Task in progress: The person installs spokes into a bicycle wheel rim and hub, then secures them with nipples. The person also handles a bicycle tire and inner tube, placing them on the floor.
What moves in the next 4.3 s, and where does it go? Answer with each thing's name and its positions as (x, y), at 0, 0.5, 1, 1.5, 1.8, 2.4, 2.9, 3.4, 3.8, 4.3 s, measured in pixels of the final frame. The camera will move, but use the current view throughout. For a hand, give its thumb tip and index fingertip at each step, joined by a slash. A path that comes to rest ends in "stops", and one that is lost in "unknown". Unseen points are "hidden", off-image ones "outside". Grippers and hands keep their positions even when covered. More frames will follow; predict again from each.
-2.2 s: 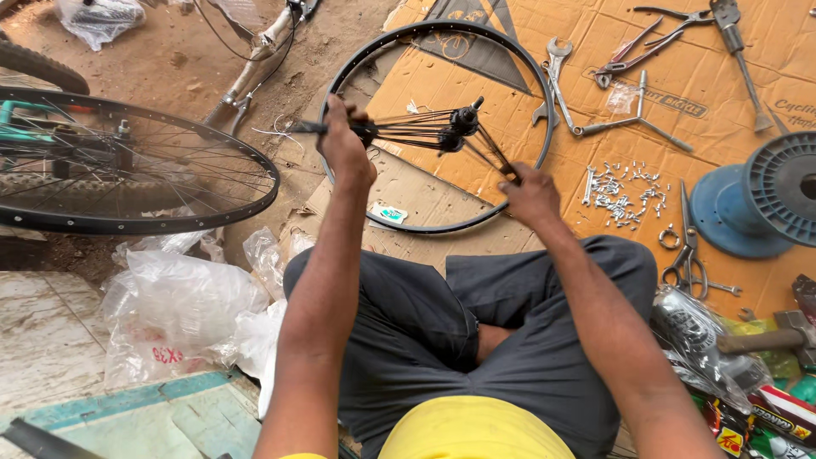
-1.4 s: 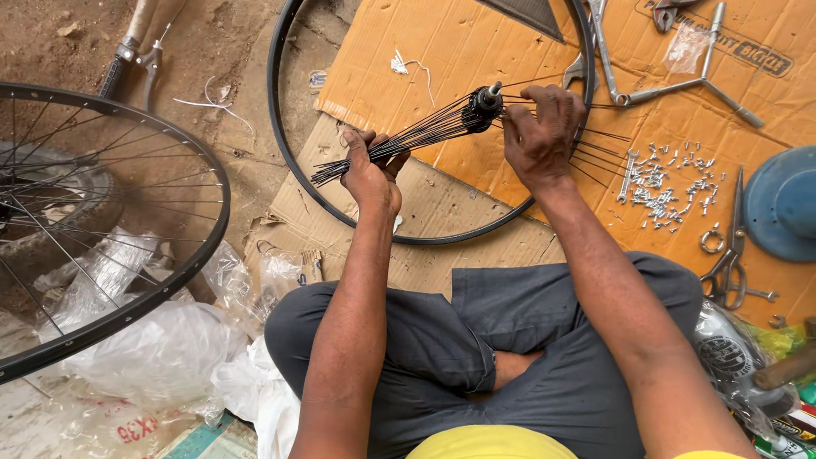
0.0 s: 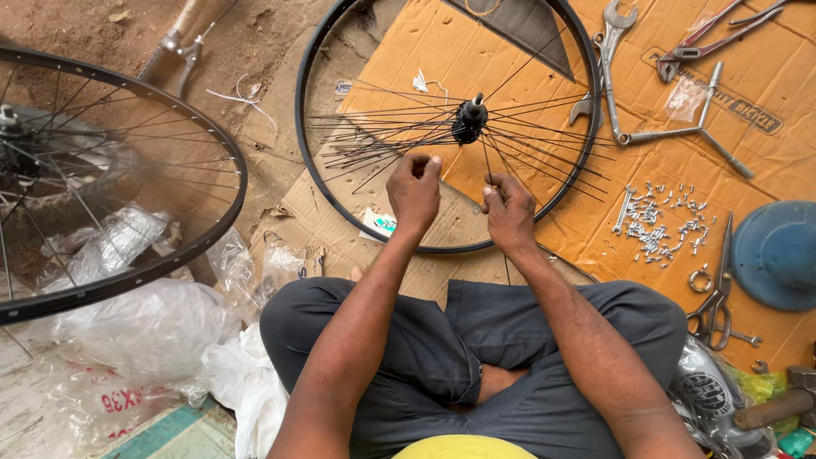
black bicycle wheel rim: (447, 112) (447, 112) (447, 112) (447, 112) (447, 112) (447, 112) (447, 112) (451, 137) (465, 149) (471, 152)
black wheel hub with spokes: (469, 121) (463, 128) (469, 133) (467, 129) (471, 129) (474, 136) (463, 120) (480, 142) (488, 149) hidden
left hand: (432, 155)/(428, 160) (427, 140)/(435, 133) (414, 180)/(413, 175) (450, 181)/(442, 179) (458, 173)/(444, 168) (462, 179)/(462, 177) (462, 215)/(469, 208) (457, 273)/(470, 269) (471, 294)/(472, 284) (444, 268)/(451, 263)
right hand: (487, 191)/(487, 182) (481, 197)/(480, 189) (477, 195)/(476, 186) (476, 195)/(475, 188) (472, 197)/(474, 189) (471, 221)/(460, 207) (473, 241)/(470, 239) (493, 242)/(498, 238) (499, 242)/(504, 239) (494, 231)/(497, 226)

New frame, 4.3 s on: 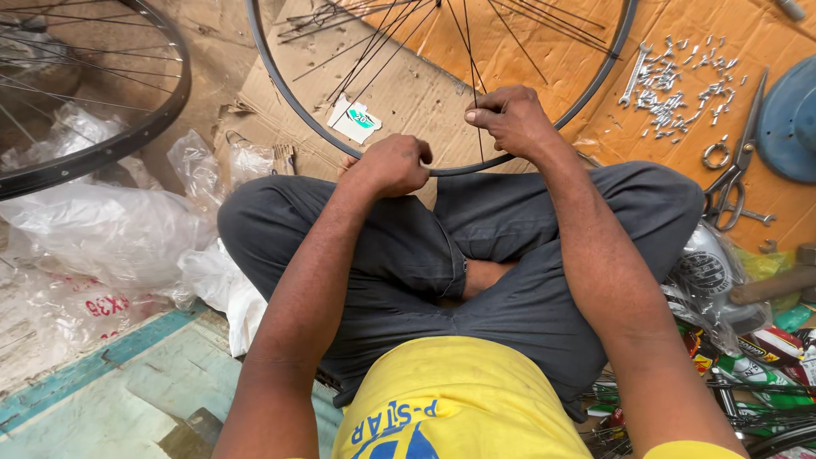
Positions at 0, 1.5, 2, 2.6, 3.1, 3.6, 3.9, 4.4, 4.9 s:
black bicycle wheel rim: (441, 26) (424, 48) (450, 41) (426, 62) (419, 65) (427, 52) (447, 36) (442, 44) (454, 49)
black wheel hub with spokes: hidden hidden (451, 18) (444, 40) (445, 38) (446, 35) (461, 19) (448, 25) (451, 29)
handful of silver spoke nipples: (666, 99) (666, 99) (666, 99) (666, 99) (666, 99) (666, 99) (666, 99) (666, 99) (664, 125)
left hand: (417, 167)/(425, 162) (499, 160)/(493, 168) (497, 174)/(488, 181) (497, 172)/(490, 178) (497, 169)/(493, 173) (495, 174)/(488, 180) (506, 178)/(497, 184) (508, 174)/(499, 186) (509, 174)/(497, 174)
right hand: (471, 118)/(475, 114) (483, 134)/(488, 128) (502, 121)/(493, 112) (502, 111)/(493, 86) (505, 105)/(497, 84) (501, 111)/(495, 89) (526, 135)/(530, 110) (663, 139)/(698, 115) (632, 135)/(649, 101)

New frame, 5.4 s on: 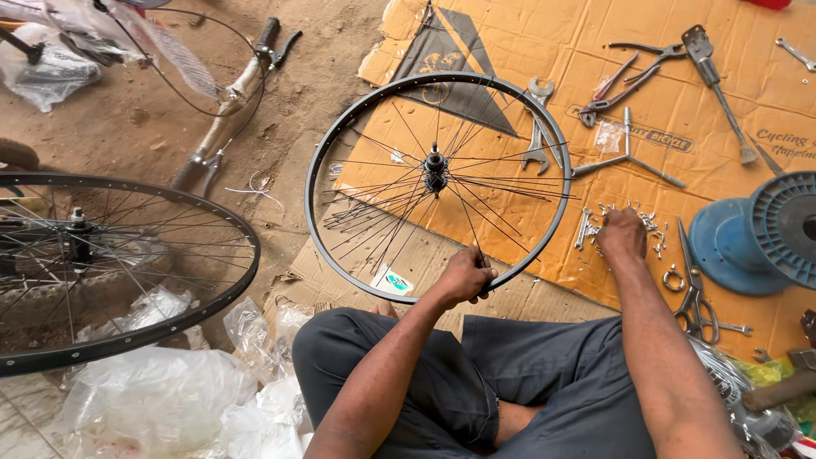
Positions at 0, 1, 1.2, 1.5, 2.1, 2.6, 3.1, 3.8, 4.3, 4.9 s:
black bicycle wheel rim: (437, 187) (435, 177) (437, 178) (436, 179) (435, 178) (435, 178) (433, 176) (435, 177) (434, 176) (415, 186)
handful of silver spoke nipples: (620, 222) (521, 301) (506, 305) (503, 300) (505, 299) (500, 300) (496, 294) (499, 297) (492, 301) (531, 293)
left hand: (496, 268)/(484, 271) (494, 252)/(486, 252) (496, 253)/(487, 255) (498, 255)/(489, 256) (497, 254)/(489, 256) (497, 257)/(488, 259) (496, 257)/(487, 260) (495, 259)/(486, 262) (492, 261)/(482, 264) (477, 270)/(472, 249)
right hand: (609, 227)/(607, 221) (531, 289)/(529, 281) (510, 285)/(506, 280) (504, 288)/(505, 283) (504, 285)/(505, 279) (510, 277)/(501, 272) (510, 274)/(501, 273) (508, 276)/(502, 273) (491, 285)/(492, 278) (541, 282)/(538, 273)

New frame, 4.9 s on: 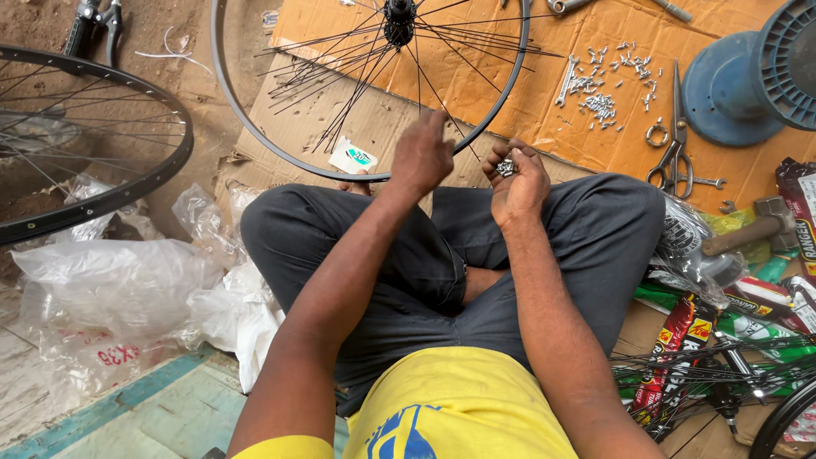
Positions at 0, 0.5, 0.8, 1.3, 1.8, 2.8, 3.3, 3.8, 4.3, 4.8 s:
left hand: (447, 145)/(441, 120) (485, 148)/(464, 134) (479, 141)/(466, 131) (480, 140)/(466, 133) (480, 139)/(466, 131) (476, 137)/(465, 132) (479, 139)/(468, 131) (472, 140)/(466, 130) (477, 159)/(473, 128) (414, 181)/(411, 179)
right hand: (517, 153)/(514, 143) (504, 156)/(503, 152) (494, 157)/(495, 151) (489, 155)/(489, 148) (490, 153)/(490, 145) (501, 141)/(493, 139) (498, 141)/(493, 140) (495, 139)/(492, 136) (498, 144)/(494, 139) (495, 139)/(494, 143)

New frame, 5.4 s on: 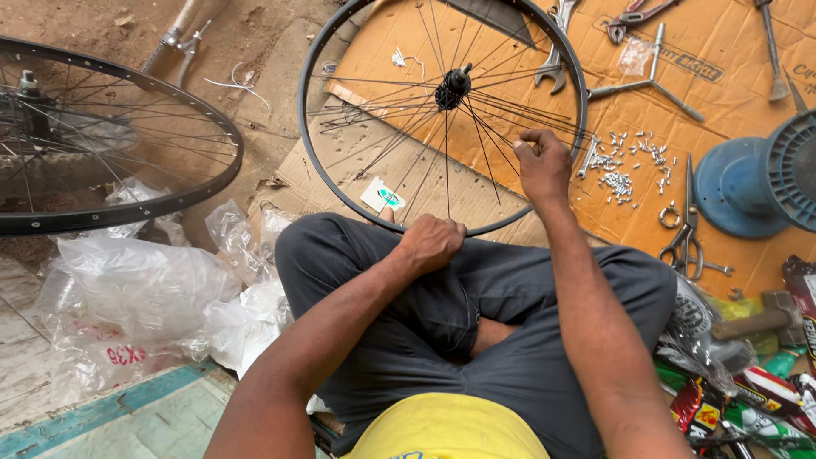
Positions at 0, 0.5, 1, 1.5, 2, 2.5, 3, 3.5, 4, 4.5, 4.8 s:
black wheel hub with spokes: (453, 89) (448, 87) (447, 84) (441, 85) (443, 76) (440, 84) (436, 79) (444, 83) stops
handful of silver spoke nipples: hidden hidden hidden hidden hidden hidden (543, 209) (553, 213) (530, 240) (494, 232) (494, 230)
left hand: (455, 239)/(449, 234) (486, 121)/(482, 125) (466, 109)/(473, 113) (463, 105)/(463, 102) (469, 110)/(472, 111) (465, 112)/(468, 111) (482, 153)/(483, 163) (487, 199)/(477, 206) (492, 191)/(483, 204) (497, 188)/(487, 194) (496, 187)/(486, 193)
right hand: (517, 144)/(522, 135) (520, 71)/(519, 77) (530, 57)/(527, 62) (493, 48)/(493, 47) (473, 116)/(478, 114) (495, 71)/(492, 79) (550, 193)/(546, 186) (565, 203)/(566, 192) (538, 214)/(531, 211) (494, 217)/(494, 213) (494, 214)/(496, 210)

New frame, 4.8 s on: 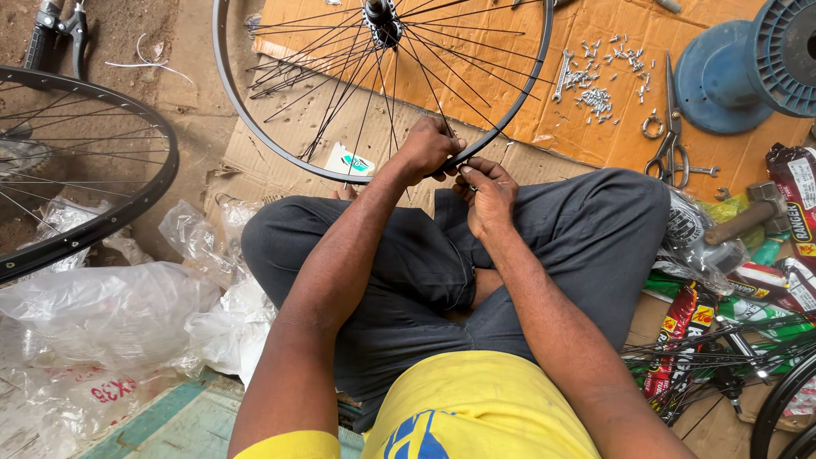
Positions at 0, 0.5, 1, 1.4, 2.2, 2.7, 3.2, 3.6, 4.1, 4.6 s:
black bicycle wheel rim: (383, 36) (382, 31) (381, 25) (373, 24) (357, 26) (357, 31) (362, 30) (357, 36) (362, 45) (393, 45)
black wheel hub with spokes: (383, 22) (381, 19) (379, 13) (376, 21) (366, 23) (361, 23) (365, 24) (360, 25) (361, 36) (380, 24)
handful of silver spoke nipples: (471, 186) (462, 186) (463, 184) (458, 186) (456, 182) (452, 187) (455, 187) (472, 192) (497, 178) (491, 181)
left hand: (464, 139)/(455, 147) (464, 139)/(455, 149) (464, 138)/(452, 147) (464, 140)/(453, 151) (456, 138)/(448, 147) (455, 140)/(447, 150) (454, 143)/(444, 155) (425, 143)/(422, 144) (416, 156)/(412, 148) (470, 141)/(460, 147)
right hand: (467, 168)/(469, 164) (470, 163)/(467, 159) (466, 165)/(464, 151) (480, 157)/(468, 167) (476, 152)/(463, 157) (471, 155)/(459, 157) (465, 159)/(461, 156) (478, 171)/(475, 167) (514, 163)/(507, 152) (497, 159)/(495, 160)

